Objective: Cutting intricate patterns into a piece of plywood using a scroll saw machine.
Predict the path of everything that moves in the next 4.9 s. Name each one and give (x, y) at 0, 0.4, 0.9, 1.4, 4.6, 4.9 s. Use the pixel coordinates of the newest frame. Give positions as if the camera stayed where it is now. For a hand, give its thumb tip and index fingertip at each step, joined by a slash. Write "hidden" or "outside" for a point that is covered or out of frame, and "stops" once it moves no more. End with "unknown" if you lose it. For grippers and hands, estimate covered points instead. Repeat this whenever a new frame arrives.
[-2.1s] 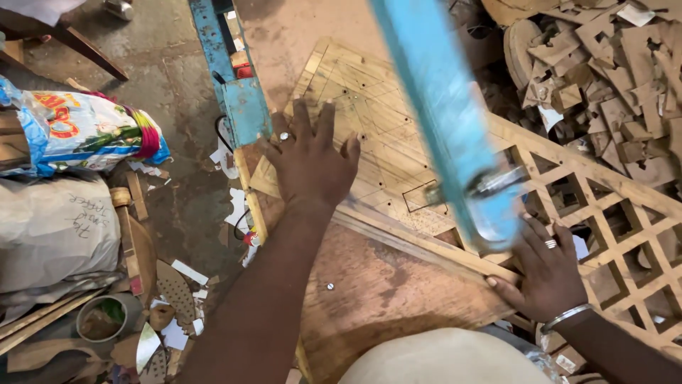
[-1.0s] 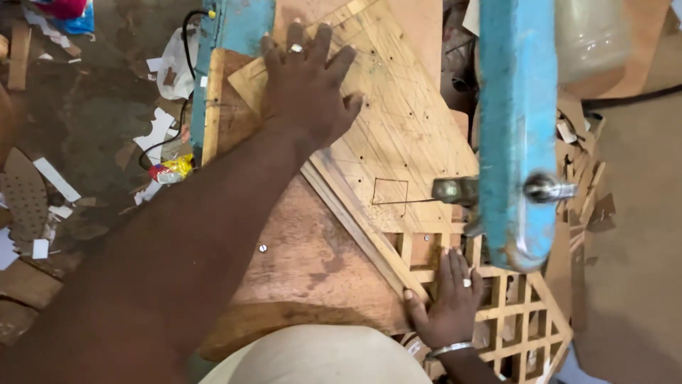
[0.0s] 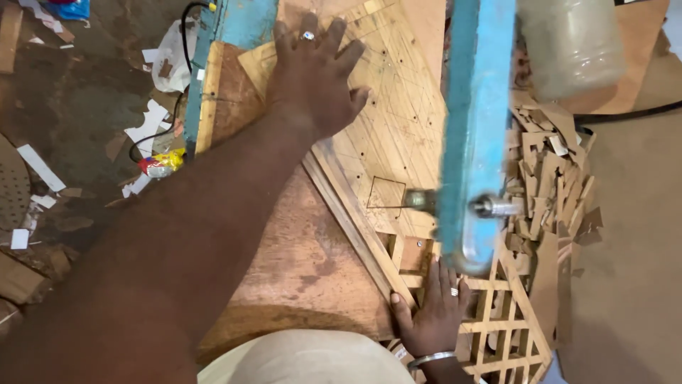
wooden panel with diamond lattice cutouts: (408, 210) (407, 210) (408, 209) (415, 204) (435, 206) (413, 208)
left hand: (364, 89)/(358, 36) (365, 86)/(358, 34) (365, 83)/(358, 31) (368, 74)/(361, 25) (380, 150)/(365, 97) (381, 138)/(370, 86)

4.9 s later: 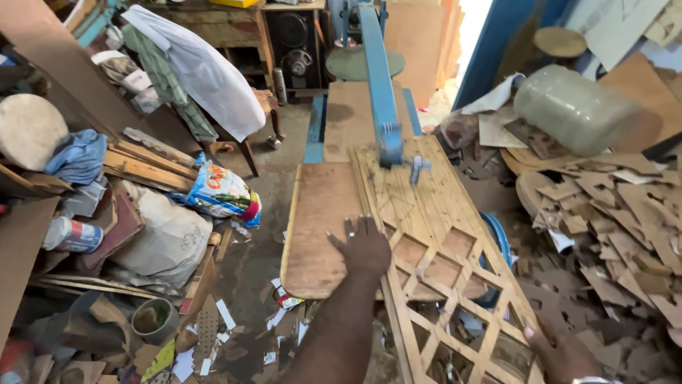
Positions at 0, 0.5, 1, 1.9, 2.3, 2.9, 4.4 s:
wooden panel with diamond lattice cutouts: (439, 272) (440, 283) (419, 285) (357, 295) (366, 300) (379, 302) (387, 284)
left hand: (381, 235)/(366, 217) (376, 232)/(368, 213) (370, 230)/(369, 208) (358, 228)/(357, 210) (359, 250)/(356, 227) (362, 254)/(353, 231) (365, 243)/(355, 221)
right hand: (529, 329)/(533, 318) (513, 352)/(524, 340) (482, 369)/(493, 348) outside (470, 204)/(476, 197) (438, 205)/(440, 169) (424, 178)/(419, 162)

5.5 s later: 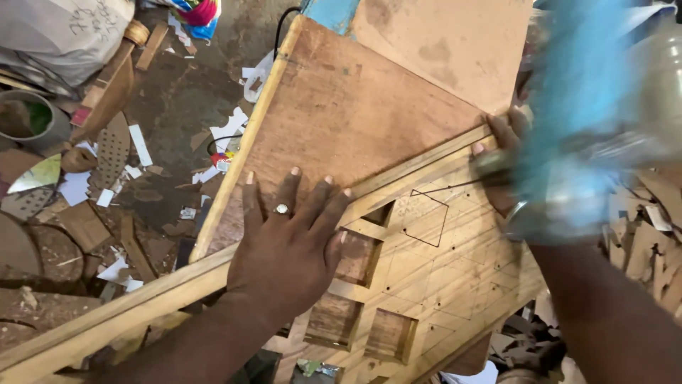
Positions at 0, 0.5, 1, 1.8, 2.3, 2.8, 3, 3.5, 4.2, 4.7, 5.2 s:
wooden panel with diamond lattice cutouts: (330, 293) (330, 290) (329, 290) (323, 292) (316, 289) (314, 285) (314, 283) (311, 280) (312, 275) (312, 273) (309, 267)
left hand: (338, 239)/(342, 189) (337, 236)/(339, 188) (339, 231)/(343, 185) (336, 222)/(343, 175) (340, 216)/(346, 172) (340, 213)/(347, 167) (341, 211)/(347, 165) (345, 208)/(349, 162) (347, 204)/(354, 158) (348, 203)/(356, 157) (349, 197)/(354, 157)
right hand: (478, 149)/(495, 123) (489, 145)/(501, 116) (488, 146)/(501, 118) (484, 141)/(497, 118) (485, 146)/(498, 122) (482, 149)/(498, 126) (486, 147)/(502, 124) (491, 145)/(507, 121) (495, 148)/(512, 123) stops

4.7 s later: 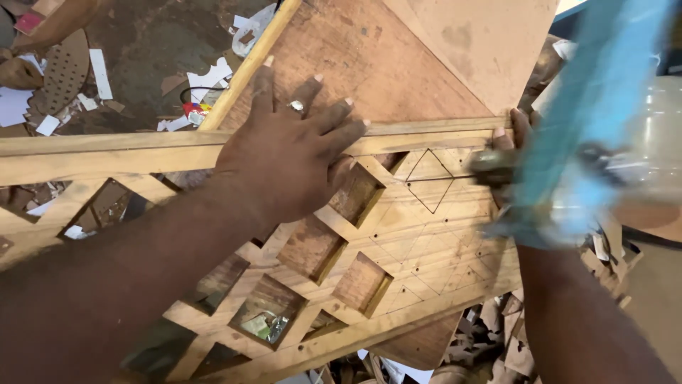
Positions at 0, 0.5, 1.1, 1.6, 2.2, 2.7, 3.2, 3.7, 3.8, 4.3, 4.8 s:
wooden panel with diamond lattice cutouts: (290, 237) (287, 230) (265, 243) (243, 209) (242, 171) (309, 158) (318, 163) (320, 162) (322, 160) (324, 155) (314, 142)
left hand: (349, 160)/(363, 113) (350, 154)/(361, 113) (368, 174)/(355, 103) (361, 163)/(363, 106) (364, 162)/(377, 113) (402, 148)/(418, 103) (426, 136)/(435, 92) (422, 136)/(432, 92) (423, 136)/(431, 92) (426, 136)/(431, 94) (426, 144)/(432, 96)
right hand: (496, 133)/(517, 114) (497, 138)/(517, 117) (495, 141)/(521, 114) (482, 191)/(523, 161) (453, 286)/(501, 272) outside/(431, 377) outside/(409, 382) outside/(406, 380) outside/(407, 379) outside/(419, 372) outside/(433, 362)

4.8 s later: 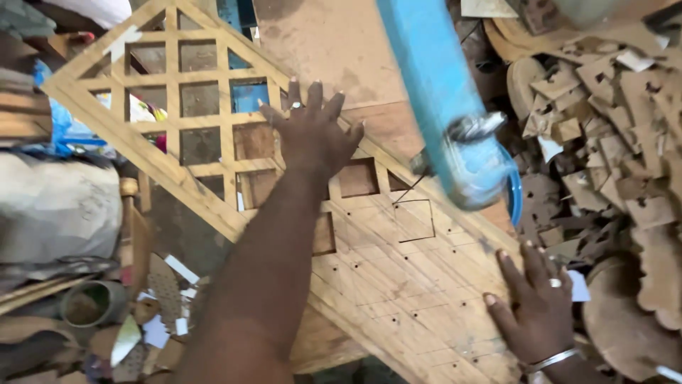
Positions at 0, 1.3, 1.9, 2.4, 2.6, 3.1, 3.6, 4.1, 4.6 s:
wooden panel with diamond lattice cutouts: (298, 192) (308, 194) (311, 207) (311, 202) (307, 202) (295, 199) (293, 190) (289, 188) (296, 188)
left hand: (362, 126)/(339, 94) (366, 125)/(345, 93) (360, 136)/(339, 106) (359, 133)/(337, 103) (357, 130)/(337, 101) (355, 126)/(331, 96) (350, 121)/(326, 96) (350, 121)/(327, 91) (353, 120)/(332, 92)

